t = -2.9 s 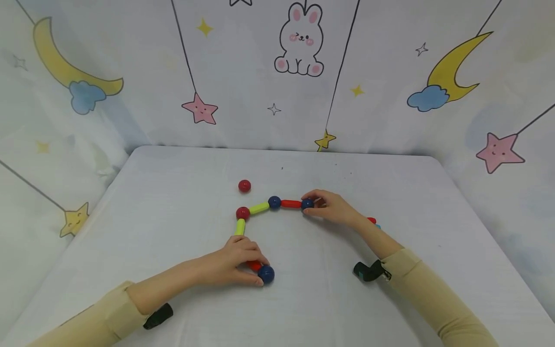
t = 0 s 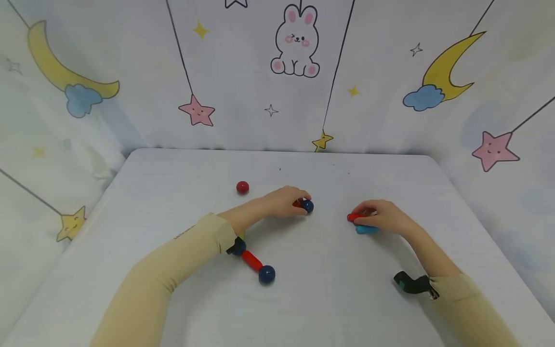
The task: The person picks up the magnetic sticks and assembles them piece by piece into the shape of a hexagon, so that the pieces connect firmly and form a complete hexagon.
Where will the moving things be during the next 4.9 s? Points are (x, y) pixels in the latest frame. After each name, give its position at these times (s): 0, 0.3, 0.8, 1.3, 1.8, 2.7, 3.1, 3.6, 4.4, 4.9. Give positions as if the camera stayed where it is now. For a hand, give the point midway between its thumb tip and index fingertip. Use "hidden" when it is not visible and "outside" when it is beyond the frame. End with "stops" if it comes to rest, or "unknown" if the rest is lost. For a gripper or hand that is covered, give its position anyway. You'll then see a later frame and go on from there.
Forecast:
magnetic stick and ball assembly: (258, 232) (258, 232) (256, 233) (251, 234) (244, 237) (234, 243) (232, 244) (232, 243) (239, 242) (244, 240)
red magnetic stick: (357, 216) (333, 213) (321, 209) (314, 209) (303, 211) (288, 216) (286, 217) (286, 217) (292, 214) (294, 214)
red magnetic ball: (243, 188) (243, 188) (243, 188) (243, 188) (243, 188) (243, 188) (242, 187) (283, 198) (308, 213) (308, 215)
left hand: (310, 206) (309, 207) (304, 207) (302, 207) (295, 214) (282, 217) (281, 218) (281, 218) (286, 215) (298, 215)
right hand: (357, 218) (333, 216) (319, 211) (314, 211) (305, 214) (261, 187) (243, 186) (284, 197) (308, 214) (309, 215)

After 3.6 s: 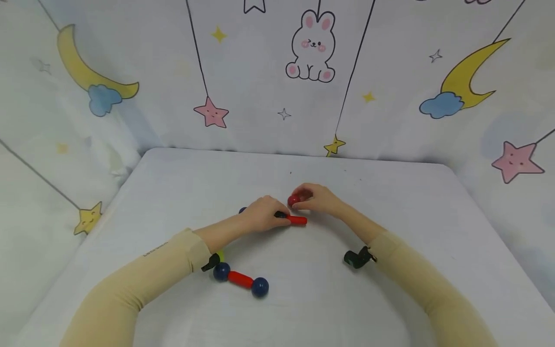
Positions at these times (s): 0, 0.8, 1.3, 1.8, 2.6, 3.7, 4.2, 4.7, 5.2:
magnetic stick and ball assembly: (242, 245) (249, 244) (253, 243) (256, 243) (257, 242) (265, 241) (269, 240) (274, 241) (280, 242)
red magnetic stick: (297, 221) (302, 218) (304, 218) (305, 218) (306, 219) (310, 218) (307, 218) (307, 218) (311, 226)
red magnetic ball: (294, 201) (318, 218) (318, 219) (319, 221) (321, 221) (324, 220) (324, 220) (325, 221) (329, 231)
light blue magnetic stick: (382, 238) (382, 238) (382, 238) (367, 237) (345, 235) (339, 234) (339, 237) (336, 239) (323, 248)
left hand: (291, 221) (296, 219) (309, 220) (316, 221) (318, 220) (319, 223) (295, 278) (276, 285) (298, 276)
right hand: (295, 201) (319, 219) (320, 220) (347, 223) (339, 235) (334, 231) (335, 228) (331, 235) (324, 247)

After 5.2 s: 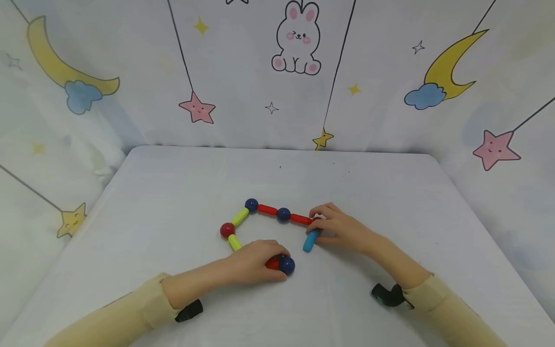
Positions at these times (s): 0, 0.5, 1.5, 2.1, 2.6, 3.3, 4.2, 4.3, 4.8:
magnetic stick and ball assembly: (271, 236) (271, 237) (271, 236) (282, 229) (284, 227) (284, 226) stops
red magnetic stick: (301, 220) (298, 227) (297, 224) (311, 215) (312, 214) (312, 214) (312, 213) (310, 211) (311, 207)
red magnetic ball: (318, 224) (315, 235) hidden (322, 229) (321, 227) (321, 227) (320, 224) (320, 225) (321, 220)
left hand: (289, 269) (294, 266) (258, 206) (273, 203) (275, 200) (276, 196) (274, 213) (269, 223) (264, 231)
right hand: (314, 239) (308, 249) (286, 222) (301, 205) (303, 203) (303, 202) (304, 221) (306, 230) (314, 222)

